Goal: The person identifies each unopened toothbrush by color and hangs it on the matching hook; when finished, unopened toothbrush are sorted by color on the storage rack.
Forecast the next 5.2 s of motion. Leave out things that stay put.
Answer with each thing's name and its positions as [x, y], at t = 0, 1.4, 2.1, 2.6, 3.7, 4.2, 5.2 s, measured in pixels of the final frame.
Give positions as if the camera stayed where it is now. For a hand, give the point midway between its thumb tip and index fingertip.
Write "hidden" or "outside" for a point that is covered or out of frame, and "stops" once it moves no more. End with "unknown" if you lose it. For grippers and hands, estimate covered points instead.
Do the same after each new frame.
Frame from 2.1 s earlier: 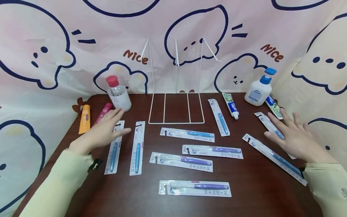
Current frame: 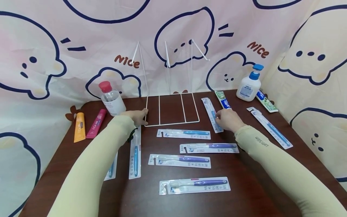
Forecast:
packaged blue toothbrush: [212, 115] [220, 96] [214, 85] [210, 85] [197, 68] [195, 66] [191, 64]
right hand: [213, 118] [220, 104] [211, 94] [207, 94] [194, 76] [191, 72] [197, 83]

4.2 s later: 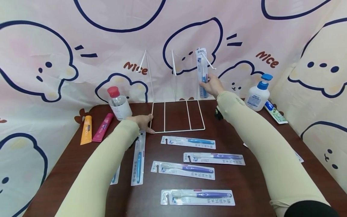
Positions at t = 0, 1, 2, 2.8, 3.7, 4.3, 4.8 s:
packaged blue toothbrush: [188, 142] [188, 142] [185, 142] [193, 128] [219, 94] [215, 92] [210, 85]
right hand: [198, 79] [204, 90] [184, 143] [192, 131] [217, 100] [211, 97] [206, 89]

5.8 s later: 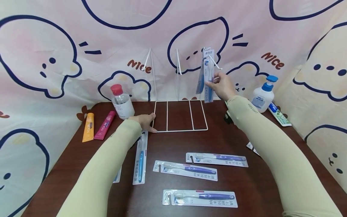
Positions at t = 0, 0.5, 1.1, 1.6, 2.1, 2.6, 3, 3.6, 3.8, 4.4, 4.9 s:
packaged blue toothbrush: [283, 142] [283, 142] [283, 142] [283, 142] [283, 141] [284, 142] [274, 132] [254, 115] [247, 114] [237, 107] [226, 95]
right hand: [205, 81] [206, 81] [239, 110] [275, 133] [278, 137] [277, 140] unknown

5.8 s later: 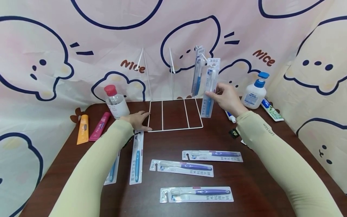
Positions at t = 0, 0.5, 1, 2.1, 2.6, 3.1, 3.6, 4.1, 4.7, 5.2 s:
packaged blue toothbrush: [210, 87] [205, 85] [201, 81] [201, 77] stops
packaged blue toothbrush: [273, 156] [273, 156] [273, 156] [273, 156] [273, 156] [275, 158] [274, 158] [269, 144] [230, 99] [216, 91]
right hand: [204, 90] [200, 85] [196, 83] [210, 95] [248, 134] [259, 153] [259, 155] [254, 138] [223, 93] [210, 84]

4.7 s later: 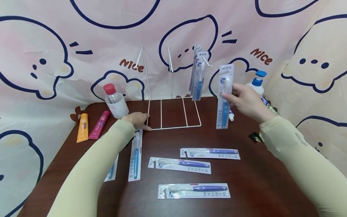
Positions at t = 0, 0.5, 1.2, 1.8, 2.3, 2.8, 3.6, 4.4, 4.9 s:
packaged blue toothbrush: [224, 96] [210, 88] [202, 85] [199, 79] [199, 77] [194, 77] stops
packaged blue toothbrush: [136, 155] [136, 155] [136, 155] [136, 155] [136, 155] [136, 155] [136, 154] [137, 154] [153, 152]
right hand: [220, 91] [207, 82] [200, 81] [196, 75] [199, 78] [195, 103] [130, 151] [131, 151] [147, 152]

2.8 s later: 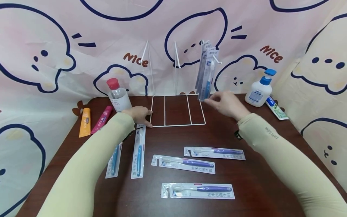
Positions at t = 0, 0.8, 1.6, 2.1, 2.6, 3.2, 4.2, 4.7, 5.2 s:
packaged blue toothbrush: [138, 152] [139, 152] [140, 151] [156, 150] [204, 108] [223, 87] [209, 80] stops
right hand: [202, 101] [133, 148] [134, 149] [151, 150] [197, 116] [215, 91] [203, 83] [204, 83] [208, 89]

